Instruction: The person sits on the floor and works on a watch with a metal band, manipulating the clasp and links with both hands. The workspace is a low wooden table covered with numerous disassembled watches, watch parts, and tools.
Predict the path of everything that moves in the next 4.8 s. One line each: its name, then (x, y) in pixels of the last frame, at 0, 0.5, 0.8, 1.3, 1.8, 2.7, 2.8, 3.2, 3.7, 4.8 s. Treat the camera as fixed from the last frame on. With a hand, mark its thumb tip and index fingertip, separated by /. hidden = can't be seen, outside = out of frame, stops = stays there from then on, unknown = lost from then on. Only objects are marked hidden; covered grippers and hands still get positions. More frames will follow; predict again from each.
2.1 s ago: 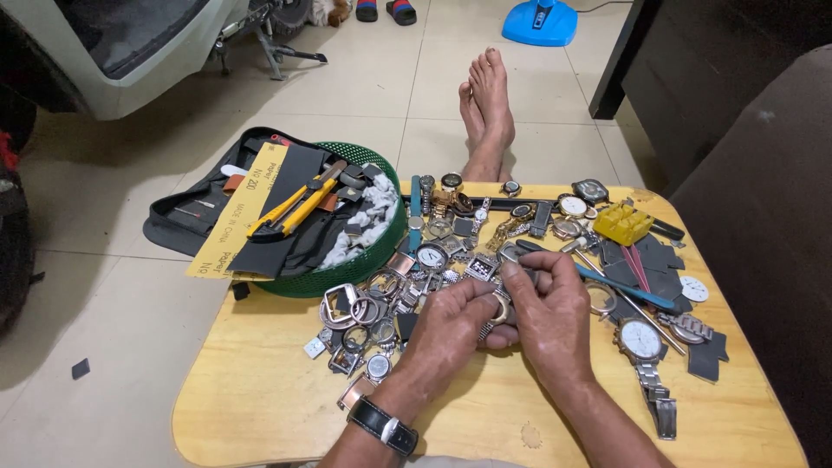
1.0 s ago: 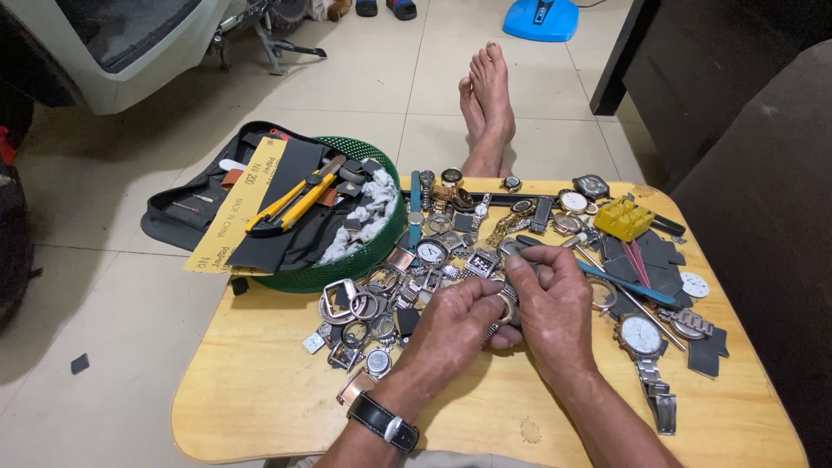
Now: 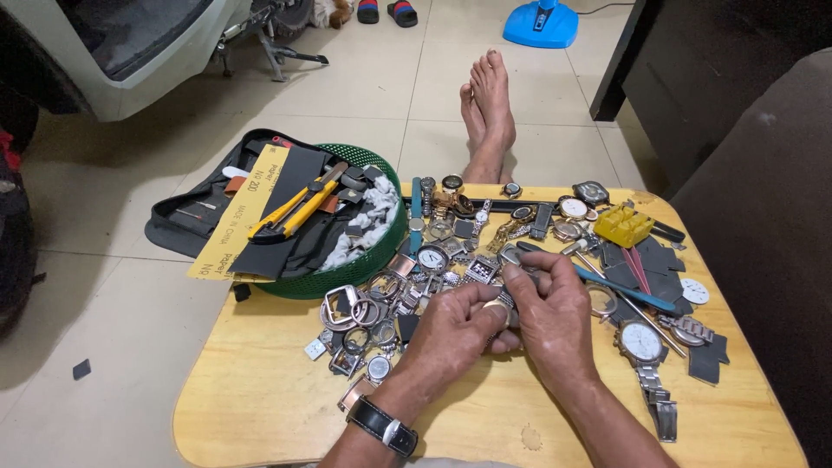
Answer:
small dark sandpaper piece: hidden hidden hidden (506, 270) (501, 274) (492, 280) (504, 266) (506, 267) (507, 268) (494, 284)
right hand: (510, 273)/(521, 260) (500, 280)/(501, 260) (500, 286)/(501, 268) (508, 273)/(516, 261) (504, 280)/(515, 259) (496, 283)/(508, 255) (507, 270)/(517, 262) (499, 286)/(510, 253) (508, 271)/(516, 260) (498, 284)/(506, 266)

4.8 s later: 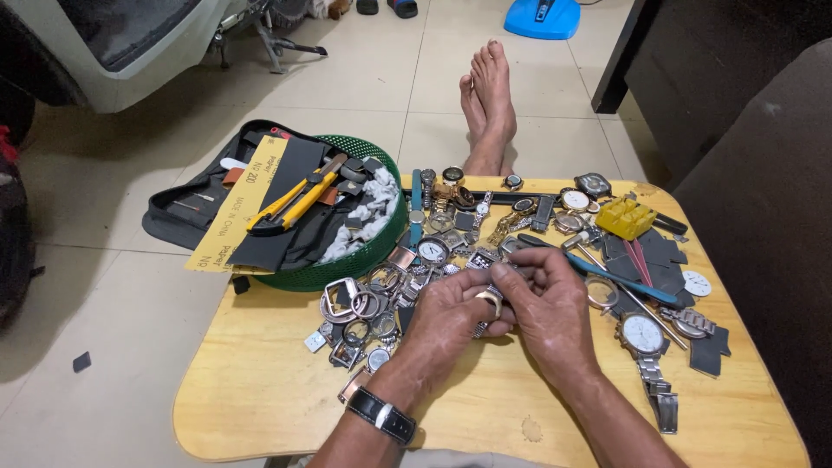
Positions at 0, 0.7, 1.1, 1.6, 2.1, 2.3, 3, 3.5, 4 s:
left hand: (494, 309)/(505, 281) (492, 313)/(508, 285) (496, 316)/(512, 292) (494, 311)/(506, 280) (495, 313)/(511, 295) (492, 309)/(505, 283) (496, 304)/(501, 271) (503, 310)/(514, 285) (501, 291)/(507, 281)
right hand: (500, 276)/(508, 258) (497, 276)/(503, 266) (500, 269)/(513, 273) (500, 271)/(508, 254) (500, 260)/(508, 252) (493, 268)/(497, 263) (497, 264)/(491, 256) (501, 260)/(507, 256) (499, 262)/(516, 255)

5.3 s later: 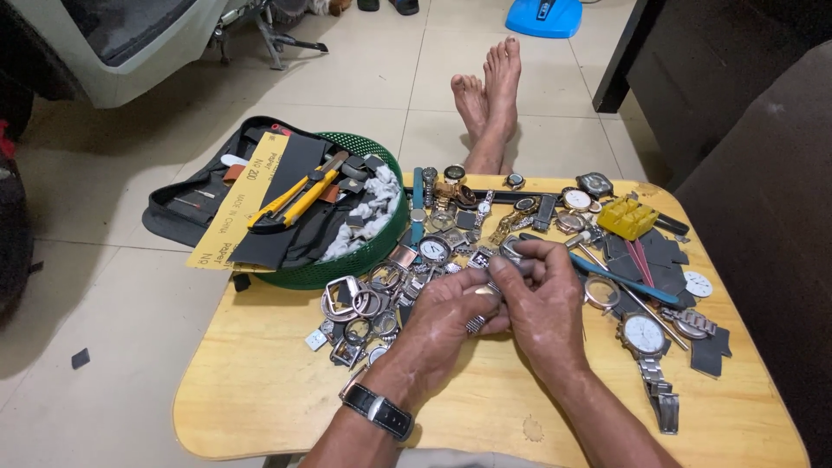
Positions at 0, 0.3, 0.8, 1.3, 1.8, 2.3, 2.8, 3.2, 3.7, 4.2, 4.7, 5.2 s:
metal link-band watch with gold bezel: (485, 299) (484, 299) (487, 297) (494, 298) (490, 297) (482, 300) (494, 300) (492, 298) (492, 297) (493, 296) (505, 298) (494, 294)
small dark sandpaper piece: (493, 266) (490, 270) (498, 268) (505, 260) (499, 273) (490, 275) (510, 255) (504, 263) (500, 265) (496, 272) (517, 256) (497, 271)
right hand: (495, 267)/(516, 246) (491, 267)/(512, 244) (499, 269)/(513, 244) (507, 261)/(519, 247) (502, 274)/(516, 247) (492, 276)/(494, 258) (511, 258)/(520, 246) (504, 266)/(518, 247) (503, 267)/(517, 245) (500, 273)/(510, 244) (519, 259)/(525, 246) (503, 272)/(518, 243)

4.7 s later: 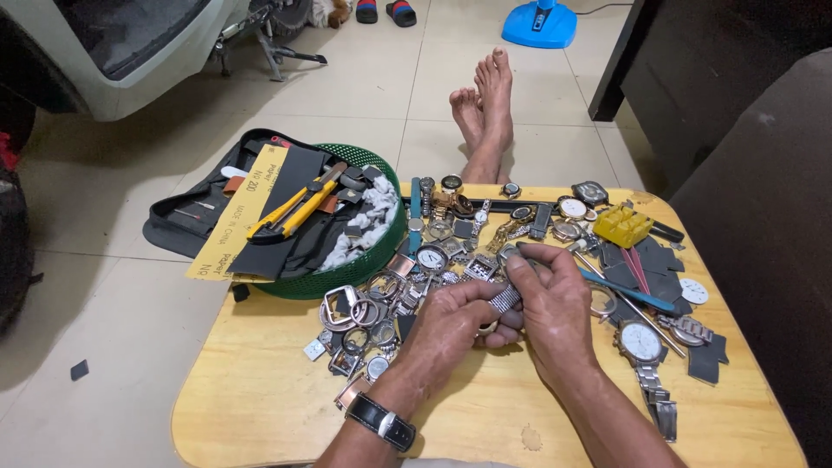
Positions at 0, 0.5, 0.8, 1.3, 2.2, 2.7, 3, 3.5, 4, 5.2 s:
small dark sandpaper piece: (512, 261) (493, 276) (500, 269) (505, 265) (499, 267) (503, 262) (505, 258) (491, 271) (520, 259) (483, 276)
left hand: (493, 311)/(512, 295) (493, 300)/(507, 288) (494, 306)/(508, 295) (488, 314)/(508, 299) (489, 318)/(511, 291) (495, 315)/(510, 288) (490, 318)/(510, 286) (495, 311)/(511, 292) (492, 320)/(510, 279) (491, 309)/(495, 253)
right hand: (514, 264)/(520, 251) (498, 277)/(513, 248) (503, 272)/(518, 246) (507, 267)/(520, 250) (499, 271)/(520, 248) (506, 264)/(519, 247) (505, 263)/(522, 245) (491, 275)/(506, 252) (521, 261)/(527, 252) (488, 282)/(508, 249)

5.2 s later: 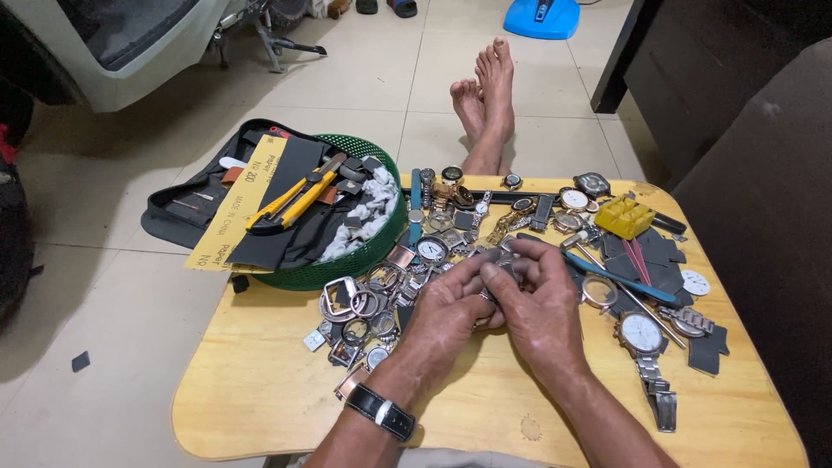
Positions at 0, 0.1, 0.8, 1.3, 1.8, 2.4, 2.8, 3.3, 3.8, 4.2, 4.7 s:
small dark sandpaper piece: (486, 270) (492, 268) (496, 273) (505, 264) (494, 273) (497, 266) (504, 261) (500, 262) (501, 263) (516, 254) (507, 264)
left hand: (494, 303)/(498, 247) (496, 313)/(496, 250) (511, 310)/(516, 295) (508, 303)/(524, 282) (494, 308)/(515, 280) (498, 306)/(515, 265) (496, 314)/(515, 270) (499, 309)/(517, 273) (496, 308)/(516, 273) (498, 312)/(513, 268) (503, 293)/(508, 276)
right hand: (491, 276)/(511, 243) (494, 274)/(515, 243) (497, 272)/(501, 258) (507, 262)/(516, 246) (496, 271)/(509, 248) (498, 263)/(513, 242) (503, 260)/(517, 245) (501, 264)/(514, 242) (501, 267)/(511, 246) (515, 255)/(518, 244) (508, 259)/(527, 241)

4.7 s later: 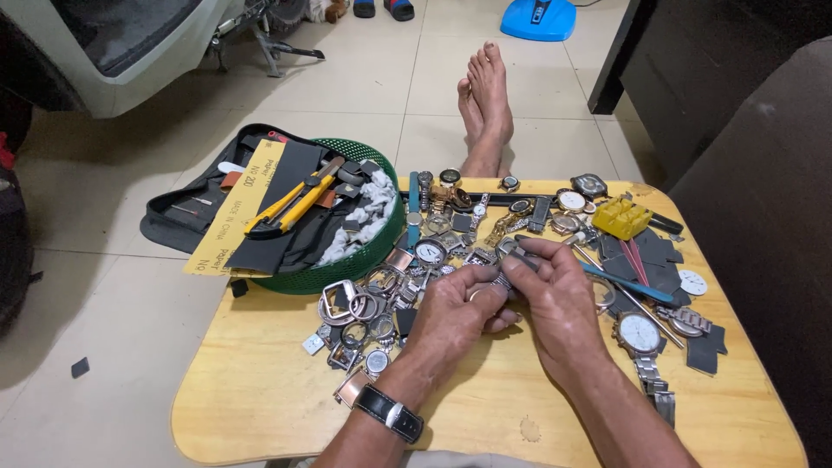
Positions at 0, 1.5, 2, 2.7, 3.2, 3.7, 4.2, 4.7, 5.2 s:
metal link-band watch with gold bezel: (489, 289) (480, 268) (495, 289) (490, 290) (494, 295) (506, 266) (486, 293) stops
small dark sandpaper piece: (506, 264) (488, 277) (516, 252) (501, 269) (500, 265) (488, 286) (495, 276) (499, 274) (495, 282)
left hand: (501, 293)/(506, 276) (469, 253)/(486, 257) (489, 299)/(491, 262) (500, 297)/(505, 290) (499, 302)/(513, 288) (496, 296)/(507, 277) (493, 302)/(505, 272) stops
right hand: (506, 258)/(525, 241) (471, 289)/(486, 284) (515, 263)/(533, 249) (500, 263)/(511, 246) (503, 257)/(515, 250) (494, 262)/(512, 248) (498, 272)/(505, 245) (501, 262)/(496, 252) (499, 269)/(505, 247)

